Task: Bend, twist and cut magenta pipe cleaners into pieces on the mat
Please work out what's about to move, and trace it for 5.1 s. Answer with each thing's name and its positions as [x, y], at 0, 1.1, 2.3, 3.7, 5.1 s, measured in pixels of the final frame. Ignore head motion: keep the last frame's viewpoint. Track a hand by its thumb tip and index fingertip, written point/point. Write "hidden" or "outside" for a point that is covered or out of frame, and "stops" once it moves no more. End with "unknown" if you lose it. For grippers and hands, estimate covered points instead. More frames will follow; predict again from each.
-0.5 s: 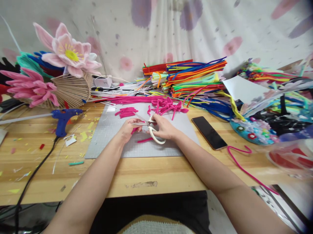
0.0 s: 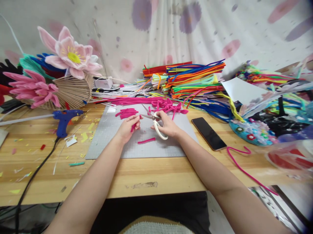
white-handled scissors: [156, 123] [195, 105] [199, 106] stops
short magenta pipe cleaner piece: [134, 126] [132, 119] [137, 124] [137, 120] [146, 120]
left hand: [140, 118]/[142, 119] [134, 117]/[136, 117] [136, 113]/[134, 116] [137, 113]/[134, 118] [150, 124]/[150, 126]
right hand: [152, 127]/[156, 119] [194, 108]/[197, 105] [135, 120]/[136, 124] [140, 119]/[138, 125] [144, 111]/[144, 115]

